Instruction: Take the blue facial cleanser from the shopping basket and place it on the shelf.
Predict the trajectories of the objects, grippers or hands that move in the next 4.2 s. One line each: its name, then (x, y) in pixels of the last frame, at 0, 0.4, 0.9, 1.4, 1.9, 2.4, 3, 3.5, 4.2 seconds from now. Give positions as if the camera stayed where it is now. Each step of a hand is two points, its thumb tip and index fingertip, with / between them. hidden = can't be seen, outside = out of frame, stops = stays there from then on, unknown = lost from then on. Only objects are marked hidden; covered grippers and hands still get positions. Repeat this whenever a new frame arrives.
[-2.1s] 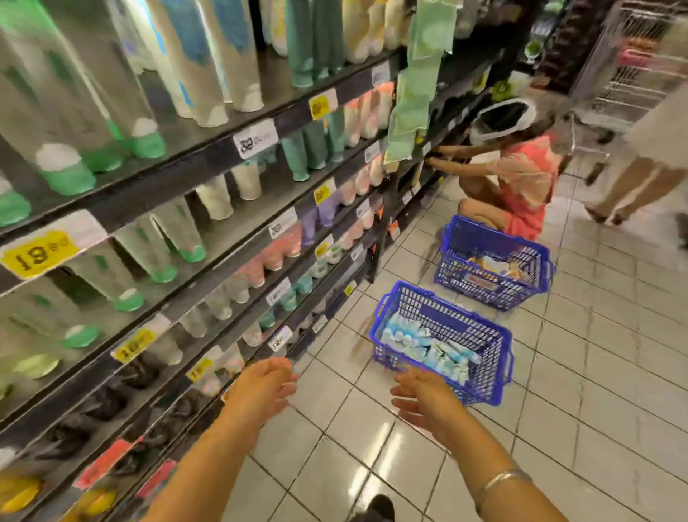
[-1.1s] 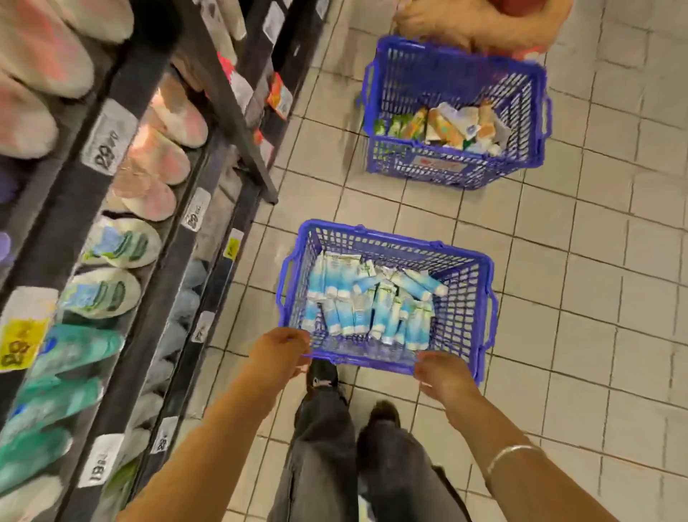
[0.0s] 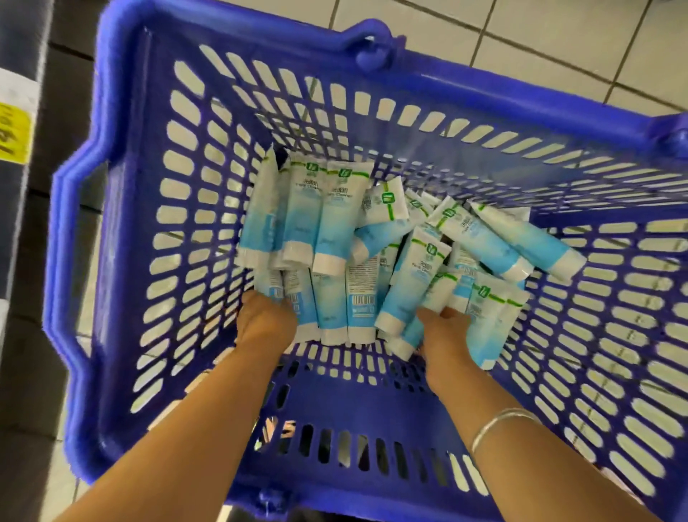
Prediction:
blue and white facial cleanser tube: (269, 282) (267, 288) (287, 322) outside hidden hidden hidden hidden hidden
blue and white facial cleanser tube: (424, 313) (418, 307) (419, 301) (533, 442) hidden hidden hidden hidden hidden
left hand: (284, 301)/(257, 302) (283, 295)/(270, 304) (307, 316)/(307, 325) outside/(86, 488) unknown
right hand: (414, 309)/(426, 305) (405, 291)/(406, 293) (397, 288)/(397, 298) (448, 424)/(418, 423) unknown

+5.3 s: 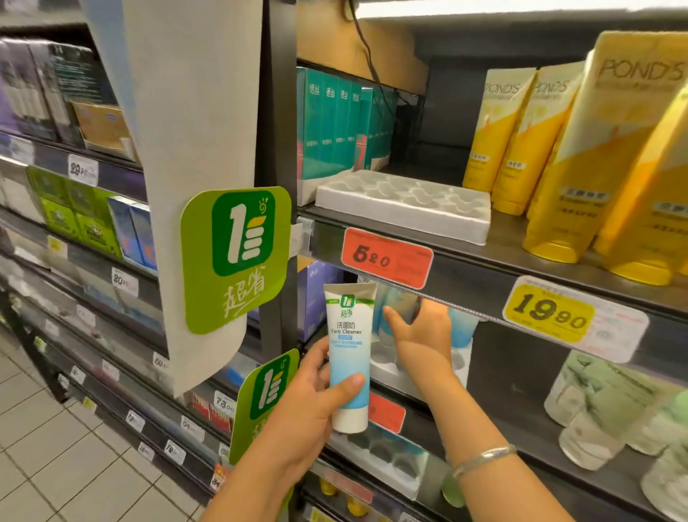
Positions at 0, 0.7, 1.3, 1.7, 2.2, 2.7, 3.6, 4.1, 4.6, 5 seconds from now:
blue and white facial cleanser tube: (349, 356) (381, 351) (433, 324) stops
left hand: (365, 384)/(354, 335) (396, 372)/(385, 332) (441, 338)/(441, 315) (424, 332)/(414, 300) (416, 335)/(420, 324) (442, 454)/(452, 461) outside unknown
right hand: (387, 303)/(401, 309) (417, 309)/(407, 315) (439, 306)/(465, 305) (428, 308)/(445, 313) (440, 316)/(442, 322) outside/(553, 518) unknown

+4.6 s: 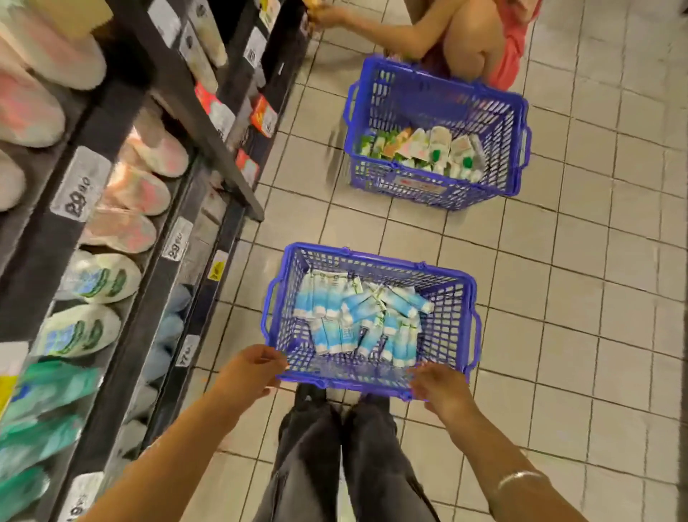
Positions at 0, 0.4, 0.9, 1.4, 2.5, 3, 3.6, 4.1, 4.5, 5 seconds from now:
blue and white facial cleanser tube: (402, 342) (402, 342) (399, 337) (397, 344) outside hidden hidden hidden hidden hidden
left hand: (286, 362)/(288, 361) (318, 337)/(322, 338) (338, 299)/(327, 296) (342, 314)/(329, 310) unknown
right hand: (414, 371)/(410, 382) (405, 346)/(403, 348) (388, 347)/(400, 346) (386, 339)/(389, 343) outside unknown

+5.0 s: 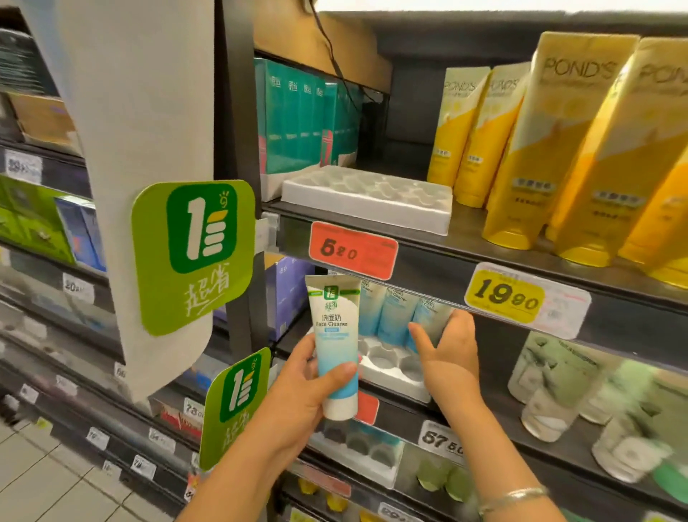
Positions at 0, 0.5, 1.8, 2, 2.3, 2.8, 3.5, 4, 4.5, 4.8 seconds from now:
blue and white facial cleanser tube: (337, 346) (349, 343) (329, 306) (330, 305) (333, 295) stops
left hand: (356, 375)/(345, 332) (363, 373)/(349, 328) (335, 330)/(324, 312) (335, 336)/(323, 307) (358, 383)/(354, 371) outside unknown
right hand: (411, 322)/(435, 319) (415, 322)/(435, 313) (324, 297)/(330, 290) (344, 305)/(339, 303) (411, 384)/(401, 388) outside unknown

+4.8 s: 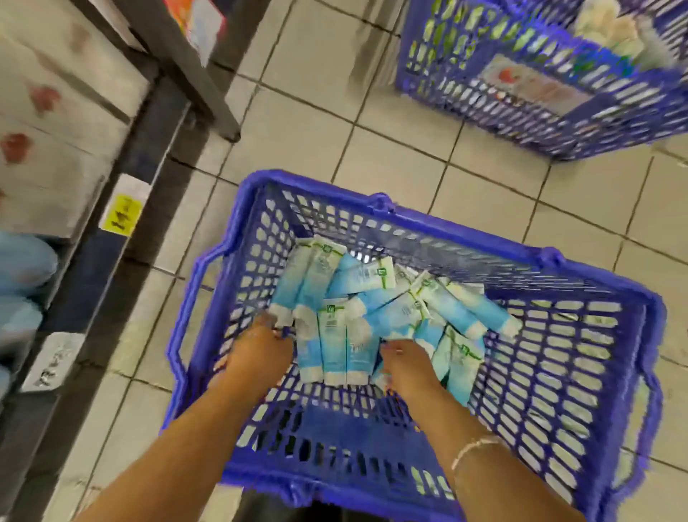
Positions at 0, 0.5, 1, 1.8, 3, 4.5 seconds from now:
blue and white facial cleanser tube: (387, 319) (386, 320) (406, 343) (448, 434) hidden hidden
blue and white facial cleanser tube: (290, 282) (301, 267) (311, 275) outside hidden hidden
left hand: (285, 333)/(276, 324) (306, 283)/(281, 278) (325, 286)/(310, 293) outside/(59, 431) unknown
right hand: (381, 352)/(376, 353) (379, 299)/(383, 313) (392, 328)/(395, 326) (393, 403)/(398, 372) unknown

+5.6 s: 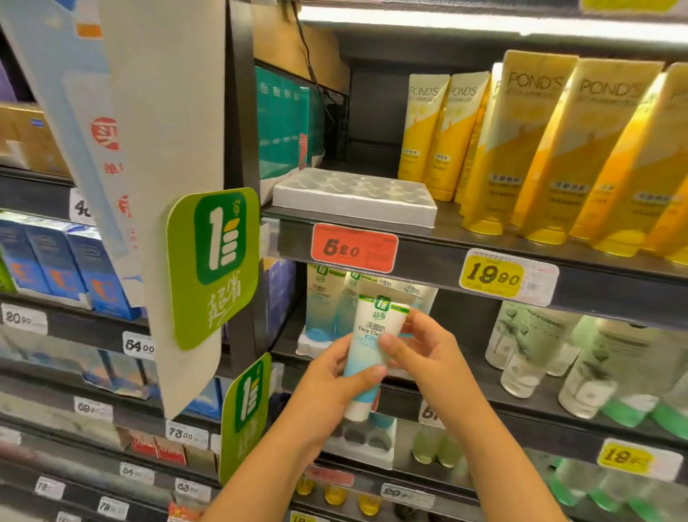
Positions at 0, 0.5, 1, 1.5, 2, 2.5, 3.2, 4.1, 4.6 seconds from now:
blue and white facial cleanser tube: (371, 348) (405, 313) (388, 313) (387, 312) hidden hidden hidden hidden hidden
left hand: (388, 372)/(382, 334) (391, 338)/(389, 308) (373, 347)/(369, 321) (384, 378)/(391, 366) outside outside outside outside outside
right hand: (377, 333)/(374, 318) (397, 299)/(411, 299) (378, 300)/(392, 295) (433, 350)/(429, 350) outside unknown

